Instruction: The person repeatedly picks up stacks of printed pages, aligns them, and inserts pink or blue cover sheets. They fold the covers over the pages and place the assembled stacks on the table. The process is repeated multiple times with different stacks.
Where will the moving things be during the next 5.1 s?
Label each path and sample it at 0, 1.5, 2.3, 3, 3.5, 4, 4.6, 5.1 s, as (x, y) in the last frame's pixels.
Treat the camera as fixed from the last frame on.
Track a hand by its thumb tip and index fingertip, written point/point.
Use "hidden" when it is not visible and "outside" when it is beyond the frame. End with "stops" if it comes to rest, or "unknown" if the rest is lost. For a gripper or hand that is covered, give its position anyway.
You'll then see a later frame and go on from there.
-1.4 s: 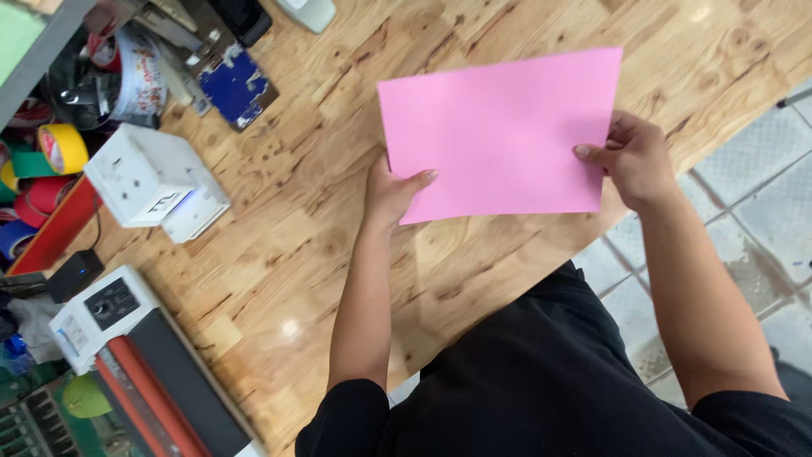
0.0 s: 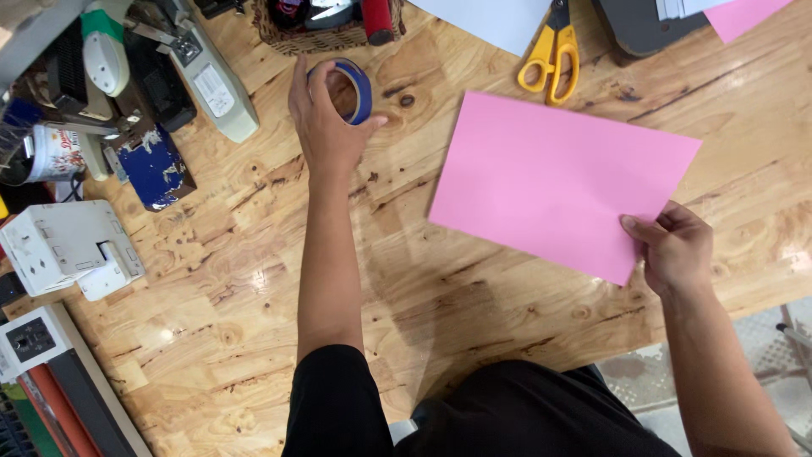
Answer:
pink-covered booklet: (561, 184) (454, 152) stops
blue tape roll: (343, 93) (313, 84) stops
stack of printed pages: (691, 5) (691, 5) (691, 5) (659, 3) (659, 6) outside outside outside
loose pink cover sheet: (742, 15) (742, 15) (742, 15) (729, 98) (804, 53) stops
left hand: (380, 117)/(329, 63) (462, 169)/(447, 109) (714, 26)/(699, 27) (627, 123)/(609, 104) (576, 113)/(524, 108) (594, 70)/(517, 30) outside outside
right hand: (627, 219)/(631, 205) (544, 282)/(563, 251) outside outside outside outside outside outside

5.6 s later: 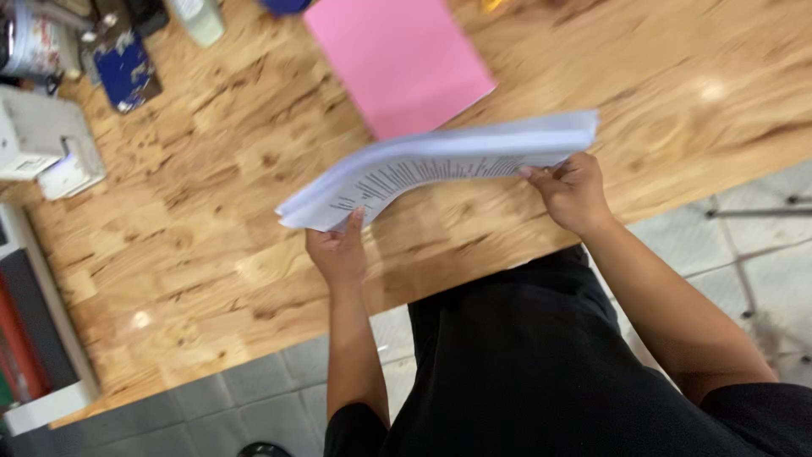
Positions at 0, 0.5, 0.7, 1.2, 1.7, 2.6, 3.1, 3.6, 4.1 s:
stack of printed pages: (431, 155) (384, 233) (385, 214) (363, 216) (341, 229) (356, 209) (351, 218) (340, 201) (351, 210)
left hand: (360, 210)/(337, 195) (336, 264)/(325, 251) (320, 270)/(301, 265) (299, 254)/(283, 238) (284, 267)/(253, 249) (294, 241)/(275, 224) (291, 242)/(260, 222) (281, 231)/(269, 217) (293, 236)/(278, 217)
right hand: (524, 168)/(524, 155) (451, 225)/(462, 211) (437, 237)/(449, 221) (421, 225)/(428, 208) (413, 238)/(427, 212) (424, 225)/(429, 204) (412, 217)/(416, 205) (409, 206)/(413, 191) (406, 210)/(414, 184)

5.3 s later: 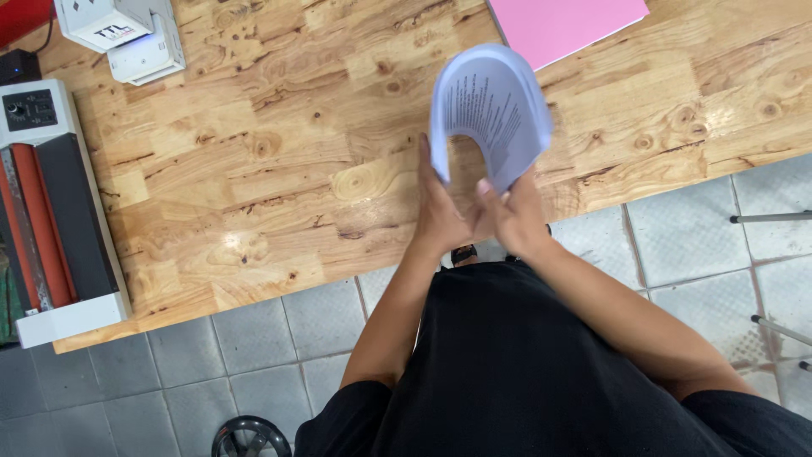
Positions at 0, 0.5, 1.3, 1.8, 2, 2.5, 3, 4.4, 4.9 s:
stack of printed pages: (486, 95) (465, 100) (449, 98) (449, 96) (449, 93) (459, 102) (488, 72) (450, 80) (445, 84)
left hand: (481, 185)/(418, 144) (489, 181)/(412, 141) (490, 186)/(404, 151) (494, 182)/(407, 144) (494, 182)/(405, 144) (500, 192)/(395, 145) (413, 109)/(395, 82) (423, 109)/(395, 89) (426, 113)/(398, 84)
right hand: (486, 182)/(511, 145) (503, 183)/(519, 105) (520, 200)/(493, 125) (529, 206)/(492, 136) (524, 195)/(475, 121) (478, 82)/(479, 62) (538, 86)/(534, 72) (497, 90)/(500, 69) (495, 103)/(508, 71)

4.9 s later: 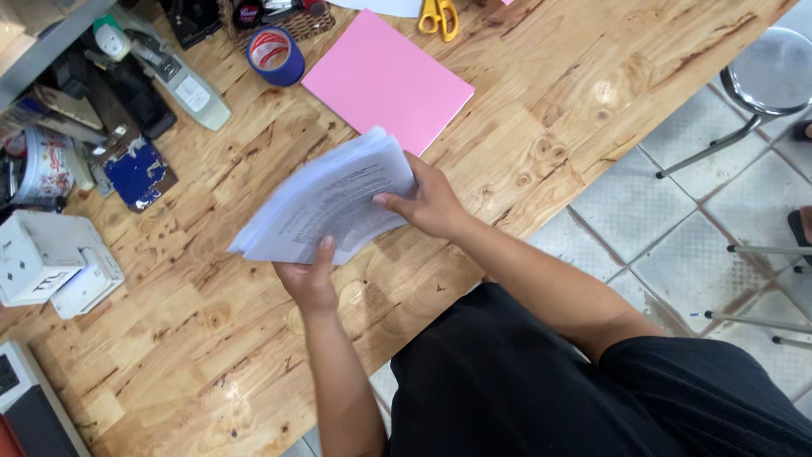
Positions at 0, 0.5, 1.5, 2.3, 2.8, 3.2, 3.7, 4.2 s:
stack of printed pages: (332, 203) (317, 189) (338, 187) (339, 210) (320, 191) (332, 178) (314, 185) (302, 203)
left hand: (328, 230)/(297, 217) (309, 222)/(295, 215) (311, 217)/(300, 204) (318, 233)/(294, 229) (313, 231)/(263, 228) (394, 235)/(310, 230) (370, 222)/(279, 237) (376, 213)/(280, 243)
right hand: (377, 201)/(376, 173) (376, 186)/(376, 173) (366, 168)/(363, 155) (358, 206)/(356, 194) (354, 186)/(353, 170) (349, 259)/(351, 210) (346, 229)/(332, 150) (256, 238)/(231, 163)

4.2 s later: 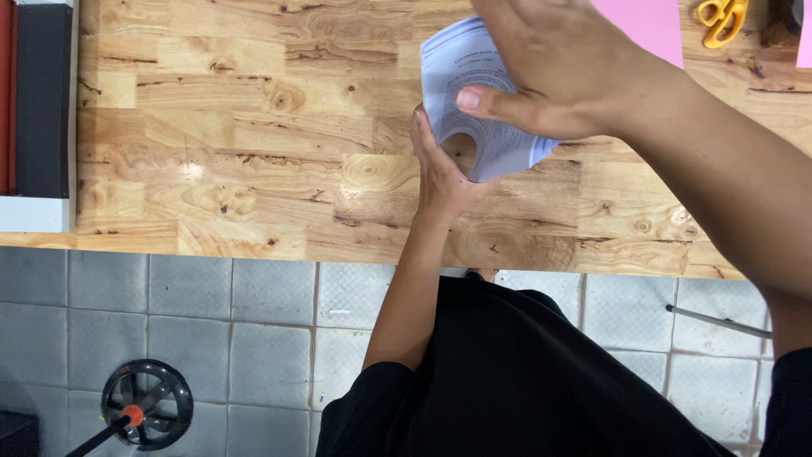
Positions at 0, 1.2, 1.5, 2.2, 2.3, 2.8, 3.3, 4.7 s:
stack of printed pages: (486, 102) (490, 121) (495, 119) (514, 136) (493, 167) (497, 162) (510, 176) (506, 137)
left hand: (506, 163)/(418, 116) (514, 165)/(424, 118) (514, 166)/(427, 120) (321, 113)/(393, 120) (357, 120)/(411, 141) (410, 174)/(392, 151) (428, 200)/(413, 172) (427, 151)/(414, 134)

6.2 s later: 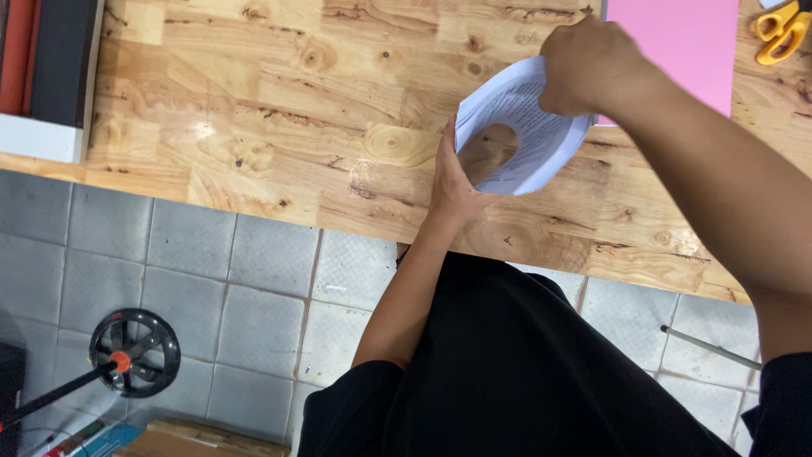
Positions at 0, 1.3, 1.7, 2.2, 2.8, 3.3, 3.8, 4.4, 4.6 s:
stack of printed pages: (527, 121) (557, 109) (540, 93) (525, 126) (546, 123) (501, 184) (511, 182) (528, 181) (529, 185)
left hand: (516, 180)/(451, 112) (527, 195)/(483, 112) (516, 163)/(472, 97) (538, 178)/(463, 114) (537, 194)/(458, 105) (383, 124)/(429, 146) (425, 168)/(411, 149) (440, 178)/(430, 162) (437, 180)/(423, 161)
right hand: (550, 101)/(560, 64) (504, 187)/(538, 140) (607, 162)/outside (534, 177)/(516, 19) (577, 89)/(587, 65) (564, 196)/(559, 177) (561, 199)/(561, 183) (555, 198)/(562, 184) (557, 202)/(561, 191)

